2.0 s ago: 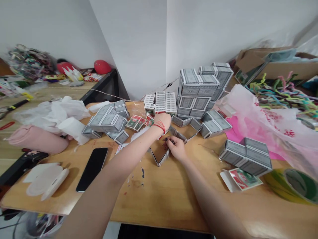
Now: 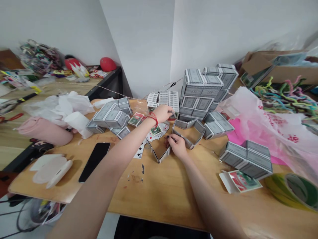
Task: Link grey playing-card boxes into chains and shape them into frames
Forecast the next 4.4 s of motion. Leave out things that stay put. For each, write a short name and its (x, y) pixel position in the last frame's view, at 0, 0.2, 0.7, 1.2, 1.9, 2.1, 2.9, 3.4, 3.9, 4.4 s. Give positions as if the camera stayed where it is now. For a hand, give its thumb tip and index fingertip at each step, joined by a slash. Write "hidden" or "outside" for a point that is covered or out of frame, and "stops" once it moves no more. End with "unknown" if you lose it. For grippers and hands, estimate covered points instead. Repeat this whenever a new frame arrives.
chain of linked grey playing cards: (160, 154) (160, 154) (161, 155) (160, 155) (151, 166) (153, 165) (153, 167) (152, 166) (153, 167) (156, 168)
folded grey playing card: (170, 112) (162, 110) (166, 135) (168, 133) (164, 136) (164, 137) stops
left hand: (171, 114)/(173, 115) (164, 111)/(162, 113) (163, 128)/(162, 130) (152, 143)/(157, 134) (155, 138)/(160, 132) (155, 141)/(160, 131) (156, 145)/(163, 131) (156, 142)/(163, 131) (157, 142)/(164, 131) (159, 142)/(167, 132)
right hand: (168, 138)/(166, 140) (168, 138)/(166, 136) (169, 136)/(169, 140) (170, 136)/(170, 135) (166, 139)/(167, 136) (167, 139)/(168, 137) (165, 141)/(167, 137) (165, 140)/(167, 139) (165, 140)/(164, 139) (165, 140)/(163, 139)

